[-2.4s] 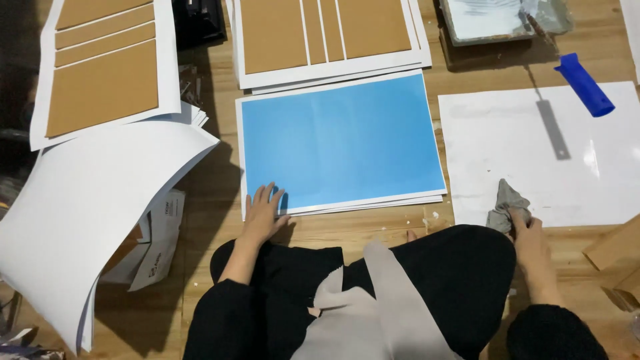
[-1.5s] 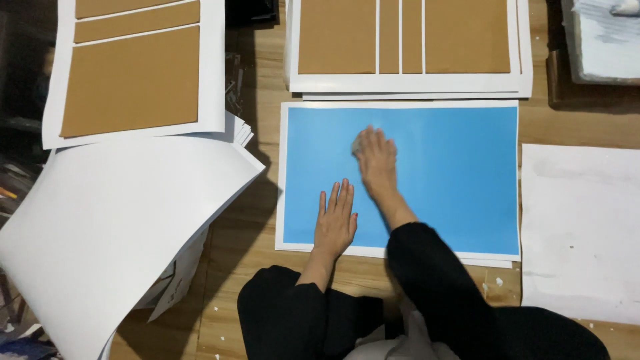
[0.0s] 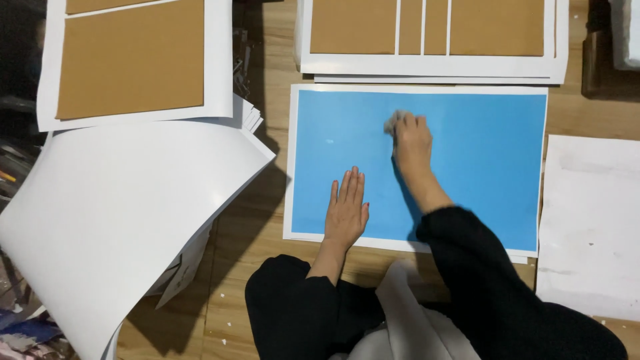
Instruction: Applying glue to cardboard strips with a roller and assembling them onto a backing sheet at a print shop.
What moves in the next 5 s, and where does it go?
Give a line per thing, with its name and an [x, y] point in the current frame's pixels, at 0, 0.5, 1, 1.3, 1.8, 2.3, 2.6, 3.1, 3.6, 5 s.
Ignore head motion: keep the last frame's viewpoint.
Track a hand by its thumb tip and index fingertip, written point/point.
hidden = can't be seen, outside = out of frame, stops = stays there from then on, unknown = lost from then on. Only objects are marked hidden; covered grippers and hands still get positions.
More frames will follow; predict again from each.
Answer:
crumpled grey cloth: [395, 123] [391, 158] [386, 225] [414, 114] [415, 217] [440, 125] [439, 231] [324, 212] [296, 188] [476, 118]
left hand: [367, 202]/[363, 174] [369, 203]/[365, 175] [369, 200]/[364, 173] [370, 202]/[366, 174] [369, 201]/[365, 174] [370, 200]/[367, 173] [372, 201]/[366, 174] [401, 258]/[410, 238] [397, 244]/[391, 222] [402, 270]/[400, 235]
right hand: [396, 128]/[397, 130] [392, 167]/[392, 163] [388, 235]/[383, 233] [414, 120]/[421, 117] [418, 227]/[419, 225] [447, 130]/[445, 127] [437, 241]/[440, 237] [325, 217]/[323, 217] [299, 196]/[297, 197] [473, 117]/[475, 119]

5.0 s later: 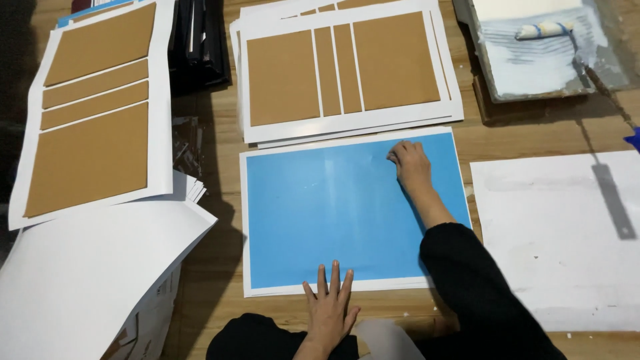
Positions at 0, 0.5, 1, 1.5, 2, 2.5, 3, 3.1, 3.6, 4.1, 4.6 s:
crumpled grey cloth: [394, 155] [451, 175] [388, 252] [418, 251] [446, 250] [394, 251] [325, 173] [324, 154] [251, 153] [397, 150] [341, 157]
left hand: [358, 307]/[350, 271] [355, 303]/[348, 266] [329, 282]/[336, 251] [275, 246]/[277, 225] [278, 257]/[274, 234] [329, 256]/[313, 224] [340, 263]/[324, 227] [340, 262]/[325, 227] [332, 259]/[326, 230] [340, 265]/[325, 228] [342, 263]/[326, 228]
right hand: [392, 155]/[393, 156] [449, 175]/[449, 176] [388, 254]/[390, 255] [280, 265]/[278, 265] [443, 253]/[448, 251] [392, 250]/[389, 246] [326, 175]/[326, 175] [324, 159]/[326, 156] [253, 156]/[254, 156] [399, 154]/[395, 148] [340, 158]/[341, 158]

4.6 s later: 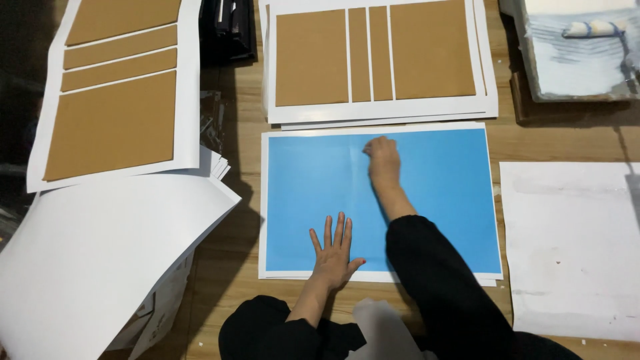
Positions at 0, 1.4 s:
crumpled grey cloth: [368, 149] [421, 251]
left hand: [365, 256]/[349, 220] [333, 245]/[334, 221]
right hand: [366, 150]/[368, 150] [418, 260]/[422, 251]

